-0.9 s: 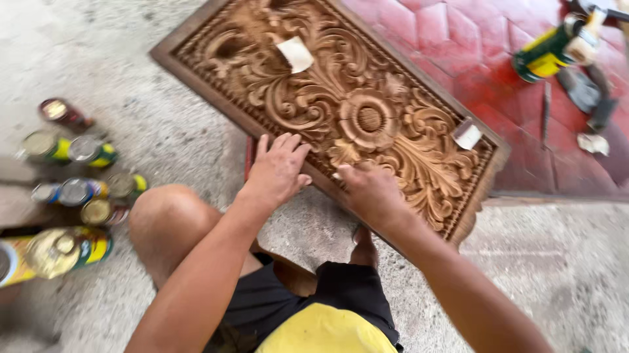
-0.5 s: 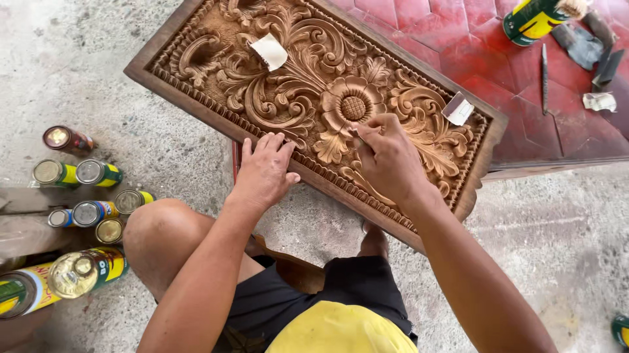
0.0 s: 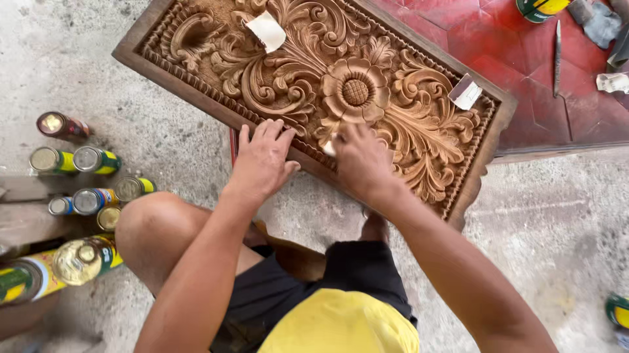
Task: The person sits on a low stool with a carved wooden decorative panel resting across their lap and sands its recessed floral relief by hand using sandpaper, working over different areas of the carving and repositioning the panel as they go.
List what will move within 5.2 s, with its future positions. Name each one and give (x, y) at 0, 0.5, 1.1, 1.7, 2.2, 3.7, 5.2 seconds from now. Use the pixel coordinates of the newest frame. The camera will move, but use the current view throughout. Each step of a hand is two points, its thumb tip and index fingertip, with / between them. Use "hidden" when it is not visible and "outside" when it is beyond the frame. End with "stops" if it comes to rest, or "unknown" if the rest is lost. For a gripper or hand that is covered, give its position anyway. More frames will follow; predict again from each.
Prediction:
folded piece of brown sandpaper with pale backing: (330, 148) (339, 135) (328, 153) (324, 186) (319, 215) (314, 157) (315, 154)
left hand: (298, 167)/(292, 130) (296, 165)/(292, 128) (295, 165)/(291, 128) (294, 165)/(291, 129) (310, 203)/(308, 195) (309, 158)/(307, 158) (303, 154)/(297, 152)
right hand: (350, 150)/(339, 139) (343, 156)/(338, 149) (337, 151)/(333, 151) (334, 149)/(332, 155) (327, 205)/(310, 212) (381, 215)/(386, 205) (380, 204)/(385, 200)

